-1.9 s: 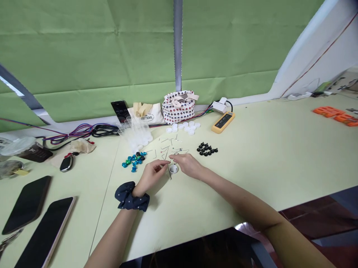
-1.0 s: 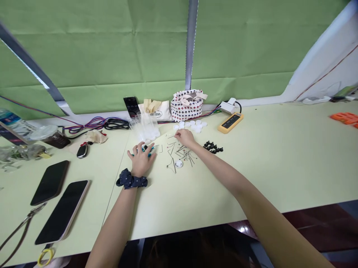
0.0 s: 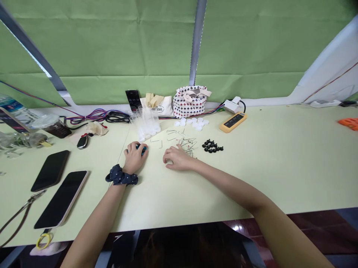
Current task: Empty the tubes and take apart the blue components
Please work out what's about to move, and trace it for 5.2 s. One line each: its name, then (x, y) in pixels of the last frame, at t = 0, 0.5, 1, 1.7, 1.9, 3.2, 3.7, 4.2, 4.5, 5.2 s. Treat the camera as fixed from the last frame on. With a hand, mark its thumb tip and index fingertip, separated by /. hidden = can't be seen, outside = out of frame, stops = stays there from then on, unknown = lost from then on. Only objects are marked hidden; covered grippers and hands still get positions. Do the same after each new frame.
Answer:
pile of blue and green components: (140, 148) (140, 151) (135, 152) (135, 152) (135, 152) (138, 153) (147, 149) (144, 149) (146, 149) (143, 145)
pile of metal hex keys: (183, 147) (180, 147) (184, 143) (178, 143) stops
left hand: (147, 151)/(147, 147) (148, 155)/(148, 148) (173, 153)/(175, 154) (176, 154)/(170, 137) (179, 158)/(171, 134) (146, 160)/(138, 144) (153, 153)/(146, 139) (144, 160)/(140, 144) (145, 158)/(145, 151) (147, 154)/(146, 154)
right hand: (167, 166)/(166, 164) (173, 149)/(172, 149) (175, 168)/(174, 161) (180, 136)/(177, 133) (178, 127)/(173, 129) (204, 145)/(204, 141) (196, 140)/(195, 134) (155, 143)/(152, 142) (194, 142)/(189, 140) (203, 146)/(199, 143)

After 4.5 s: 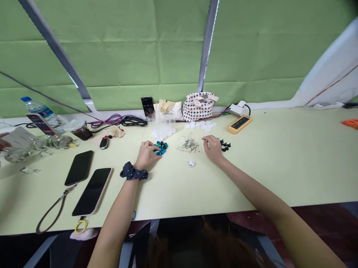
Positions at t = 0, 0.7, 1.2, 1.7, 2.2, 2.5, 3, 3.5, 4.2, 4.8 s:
thin metal hex key: hidden hidden hidden hidden hidden hidden (185, 136) (182, 134) (175, 135) (174, 134)
left hand: (161, 156)/(160, 150) (164, 153)/(162, 152) (179, 146)/(175, 144) (181, 143)/(179, 138) (182, 144)/(181, 138) (182, 143)/(181, 139) (182, 144)/(182, 142) (183, 146)/(182, 143) (178, 140)/(180, 140) (177, 140)/(178, 139)
right hand: (206, 141)/(201, 139) (214, 145)/(209, 143) (191, 138)/(189, 136) (190, 139)/(189, 138) (191, 140)/(188, 138) (192, 138)/(188, 137) (191, 134)/(186, 134) (185, 132)/(181, 133) (186, 135)/(183, 137) (187, 145)/(186, 146)

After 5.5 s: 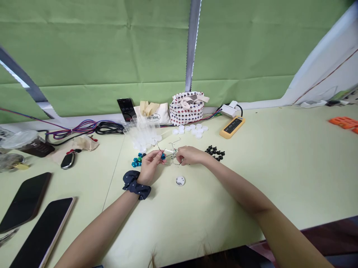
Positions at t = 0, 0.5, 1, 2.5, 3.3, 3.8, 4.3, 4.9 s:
blue metal component: (163, 156) (165, 155) (166, 156) (164, 158) (166, 159) (171, 163) (176, 168) (177, 168)
thin metal hex key: (158, 146) (160, 145) (163, 146) (162, 146) (165, 147) (162, 148) (167, 157) (168, 157)
thin metal hex key: hidden hidden hidden hidden (176, 171) (176, 159) (175, 162) (176, 162)
left hand: (162, 154)/(164, 152) (162, 155)/(165, 150) (164, 156)/(167, 150) (163, 154)/(167, 154) (165, 156)/(170, 155) (168, 161)/(172, 159) (175, 165)/(178, 167) (176, 165)/(178, 168)
right hand: (185, 163)/(182, 163) (176, 155)/(175, 156) (176, 146)/(175, 147) (182, 180)/(179, 184) (182, 178)/(183, 182) (180, 159)/(178, 159) (177, 163)/(176, 163) (179, 164)/(177, 163)

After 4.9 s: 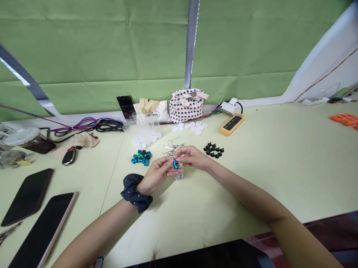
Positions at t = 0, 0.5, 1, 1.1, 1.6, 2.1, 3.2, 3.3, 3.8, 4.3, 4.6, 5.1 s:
blue metal component: (176, 164) (178, 166) (176, 163) (176, 162) (175, 161) (176, 163) (175, 162) (174, 162) (171, 162) stops
thin metal hex key: (175, 158) (176, 159) (175, 157) (175, 157) (182, 150) (175, 157) (177, 157) (177, 158) stops
left hand: (174, 161)/(176, 164) (176, 163)/(175, 164) (174, 161)/(176, 162) (173, 160)/(175, 161) (172, 160)/(176, 158) (173, 161)/(176, 159) (173, 161)/(175, 159) (172, 161)/(174, 159) (170, 158)/(174, 157) (169, 159)/(173, 156) (168, 158)/(172, 156) (170, 159)/(173, 160)
right hand: (178, 160)/(176, 159) (178, 163)/(178, 161) (177, 161)/(177, 159) (177, 158)/(177, 157) (185, 147)/(182, 152) (180, 155)/(179, 158) (182, 159)/(181, 160) (181, 158)/(181, 160) (180, 157)/(178, 159) stops

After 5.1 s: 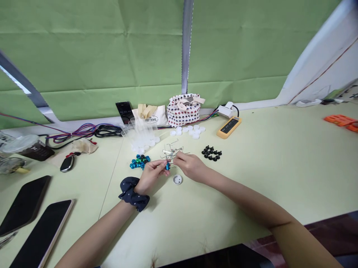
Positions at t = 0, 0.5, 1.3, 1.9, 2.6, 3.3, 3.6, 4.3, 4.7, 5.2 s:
right hand: (177, 162)/(176, 166) (175, 162)/(175, 166) (177, 162)/(173, 161) (177, 157)/(175, 156) (177, 159)/(175, 158) stops

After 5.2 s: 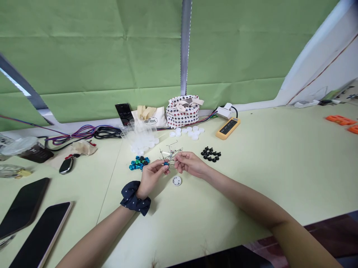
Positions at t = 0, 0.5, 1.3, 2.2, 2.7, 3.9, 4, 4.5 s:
thin metal hex key: (162, 155) (161, 156) (159, 155) (154, 156) hidden hidden hidden hidden
thin metal hex key: (173, 162) (173, 163) (173, 163) (188, 176) (188, 176) hidden hidden hidden
small black knob screw: hidden hidden hidden (205, 152) (195, 152) (173, 165) (173, 165) (171, 163)
left hand: (169, 168)/(169, 162) (168, 168)/(168, 162) (167, 165)/(167, 162) (164, 162)/(164, 159) (165, 164)/(166, 159) stops
right hand: (177, 156)/(175, 161) (175, 160)/(173, 160) (176, 161)/(174, 161) (202, 154)/(201, 152) (195, 155)/(195, 155) (174, 168)/(171, 167) (174, 168)/(170, 167) (174, 163)/(172, 158)

